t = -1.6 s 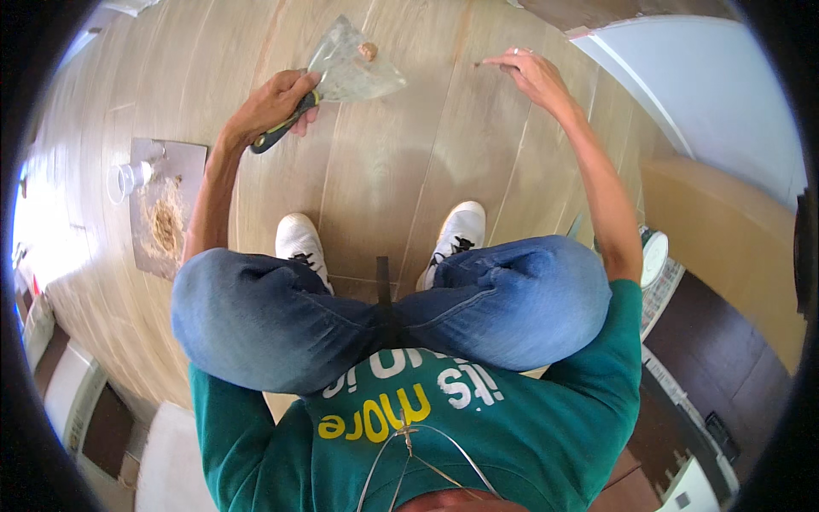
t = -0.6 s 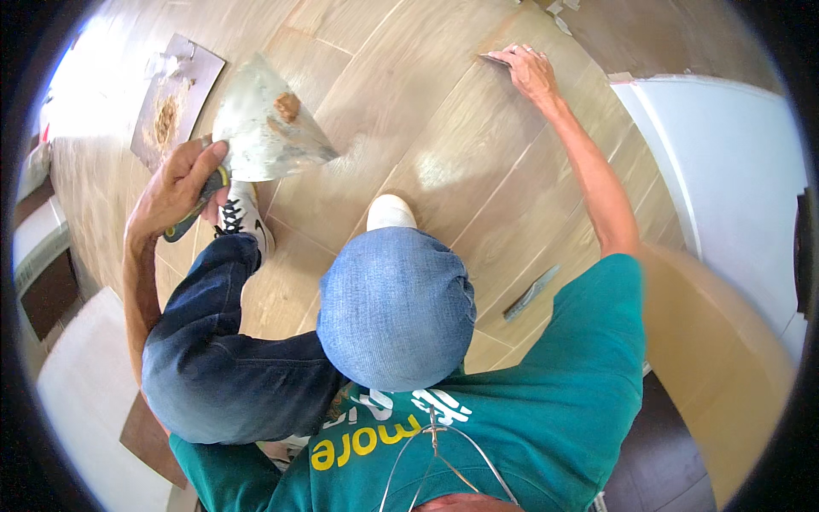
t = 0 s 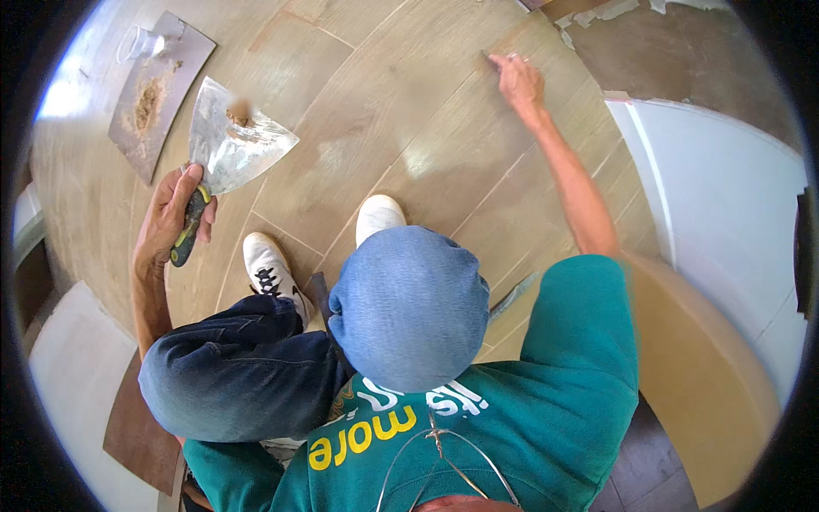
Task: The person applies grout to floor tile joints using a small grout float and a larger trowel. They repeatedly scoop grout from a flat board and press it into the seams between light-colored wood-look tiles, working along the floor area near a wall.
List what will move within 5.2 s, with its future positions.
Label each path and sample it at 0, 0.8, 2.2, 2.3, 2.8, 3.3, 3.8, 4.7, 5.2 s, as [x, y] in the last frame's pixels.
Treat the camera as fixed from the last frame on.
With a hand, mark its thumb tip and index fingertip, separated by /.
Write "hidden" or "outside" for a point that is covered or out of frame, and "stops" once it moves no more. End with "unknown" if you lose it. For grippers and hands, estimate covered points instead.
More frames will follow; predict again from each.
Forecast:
wide putty knife with black and yellow handle: [220, 161] [233, 158] [263, 176] [269, 175] [267, 174] [267, 169] [261, 173] [263, 177] [271, 177]
small dark grout scraper: [498, 61] [515, 59] [343, 149] [351, 153] [494, 75] [489, 73] [498, 60] [372, 137] [352, 161]
left hand: [195, 159]/[206, 198] [211, 156]/[218, 190] [253, 162]/[249, 197] [260, 161]/[254, 194] [256, 160]/[248, 192] [256, 158]/[248, 188] [252, 160]/[243, 191] [250, 160]/[251, 195] [262, 158]/[255, 188]
right hand: [505, 69]/[493, 58] [516, 69]/[508, 56] [376, 164]/[324, 163] [381, 171]/[332, 169] [511, 84]/[487, 67] [505, 86]/[482, 69] [502, 67]/[493, 54] [385, 152]/[347, 150] [379, 170]/[334, 175]

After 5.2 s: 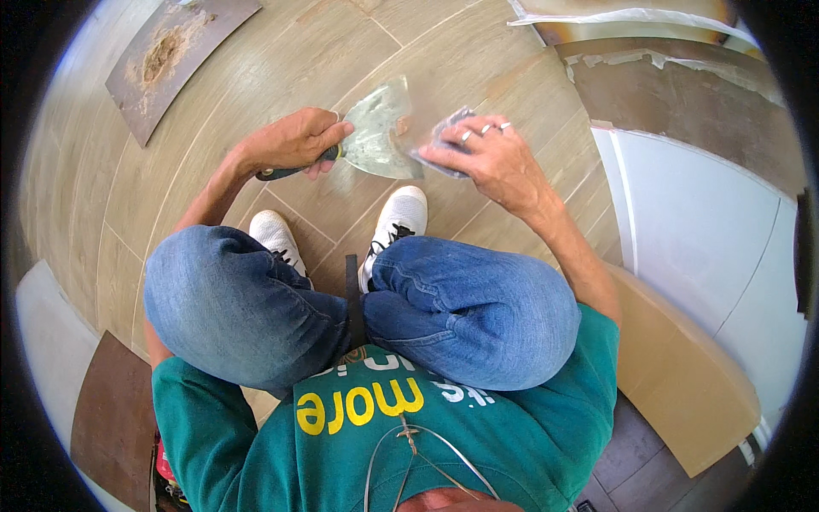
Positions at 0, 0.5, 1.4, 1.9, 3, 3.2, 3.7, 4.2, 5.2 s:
wide putty knife with black and yellow handle: [352, 145] [342, 144] [340, 141] [337, 143] [338, 138] [338, 140] [333, 140] [338, 141] [344, 142]
small dark grout scraper: [444, 143] [495, 103] [501, 94] [484, 117] [469, 116] [455, 143] [477, 132] [486, 109] [458, 132]
right hand: [464, 155]/[428, 152] [507, 117]/[490, 99] [504, 103]/[496, 90] [490, 128]/[476, 108] [479, 128]/[469, 112] [470, 148]/[454, 132] [493, 142]/[470, 123] [493, 126]/[481, 109] [465, 149]/[441, 129]

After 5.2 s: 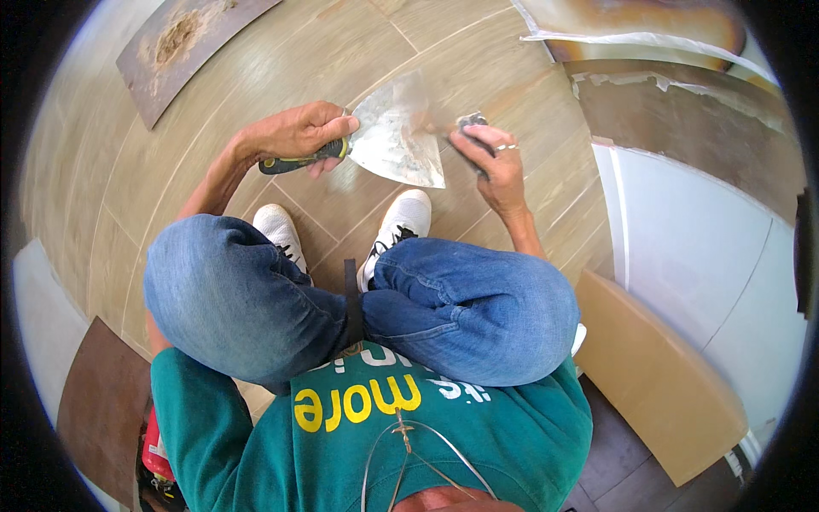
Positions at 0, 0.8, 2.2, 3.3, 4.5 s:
small dark grout scraper: [470, 141] [488, 141] [469, 152] [463, 147] [462, 167]
right hand: [474, 158]/[454, 137] [502, 148]/[479, 131] [482, 164]/[462, 144] [470, 156]/[455, 139] [468, 174]/[452, 158]

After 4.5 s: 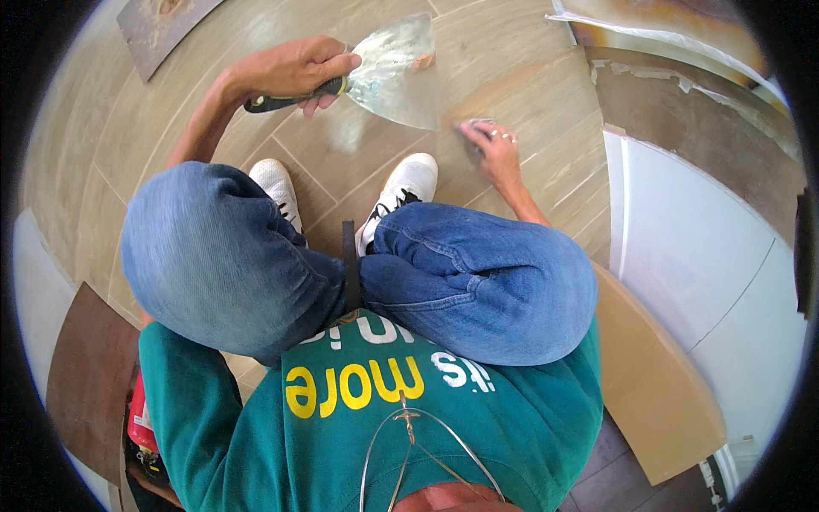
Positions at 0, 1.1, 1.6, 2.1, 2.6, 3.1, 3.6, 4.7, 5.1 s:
wide putty knife with black and yellow handle: [358, 82] [359, 84] [362, 80] [347, 41] [274, 26] [340, 49] [388, 32] [344, 19] [345, 20]
small dark grout scraper: [472, 134] [448, 101] [492, 116] [447, 129] [471, 166] [470, 74] [499, 123] [592, 123] [584, 120]
left hand: [362, 56]/[328, 91] [356, 57]/[326, 95] [353, 53]/[323, 88] [337, 21]/[305, 62] [263, 14]/[255, 47] [338, 30]/[311, 60] [385, 13]/[351, 33] outside/[321, 22] outside/[322, 21]
right hand: [478, 142]/[463, 124] [440, 123]/[433, 104] [488, 122]/[490, 98] [451, 137]/[435, 112] [466, 172]/[455, 146] [486, 90]/[449, 63] [520, 128]/[496, 110] [592, 129]/[591, 121] [586, 126]/[585, 113]

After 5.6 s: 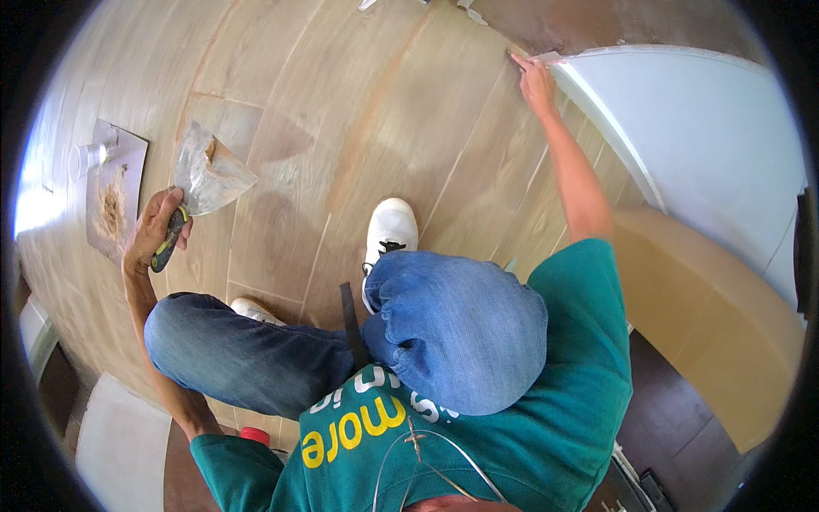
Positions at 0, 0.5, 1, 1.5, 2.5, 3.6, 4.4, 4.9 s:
wide putty knife with black and yellow handle: [195, 195] [209, 186] [189, 190] [209, 178] [230, 191] [223, 184] [220, 187] [217, 189]
small dark grout scraper: [518, 60] [284, 132] [480, 53] [526, 63] [367, 174] [508, 82] [504, 90] [508, 83]
left hand: [178, 187]/[184, 213] [185, 178]/[196, 205] [172, 178]/[187, 210] [187, 170]/[199, 199] [216, 175]/[218, 205] [203, 176]/[203, 205] stops
right hand: [521, 67]/[514, 53] [307, 153]/[275, 143] [488, 69]/[469, 48] [533, 71]/[521, 54] [397, 157]/[354, 166] [518, 88]/[502, 74] [518, 103]/[503, 86] [513, 92]/[500, 79]

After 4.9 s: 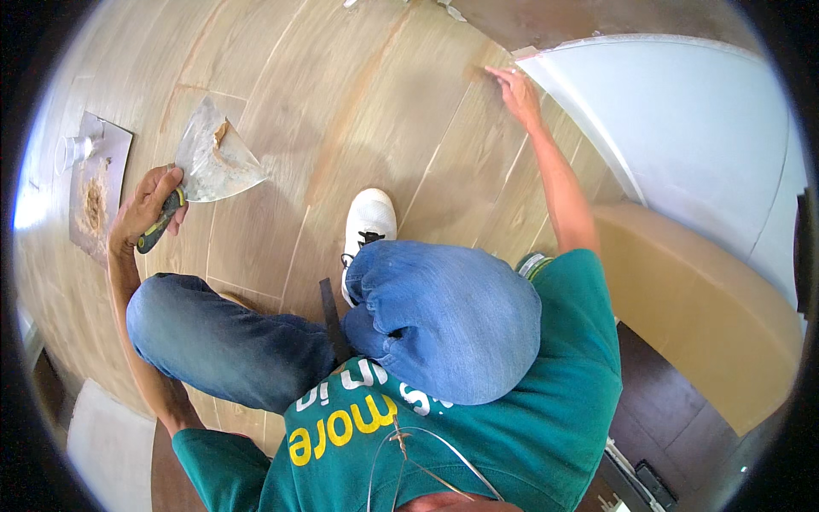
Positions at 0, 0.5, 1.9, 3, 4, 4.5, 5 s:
wide putty knife with black and yellow handle: [198, 178] [204, 172] [228, 171] [211, 172] stops
small dark grout scraper: [495, 76] [447, 92] [292, 126] [486, 85] [471, 111] [475, 92] [465, 111]
left hand: [180, 165]/[180, 196] [181, 163]/[184, 194] [213, 155]/[211, 189] [197, 158]/[194, 189] stops
right hand: [501, 84]/[487, 71] [447, 107]/[429, 88] [319, 128]/[274, 137] [502, 97]/[479, 81] [483, 115]/[462, 104] [485, 102]/[469, 89] [476, 122]/[456, 106]

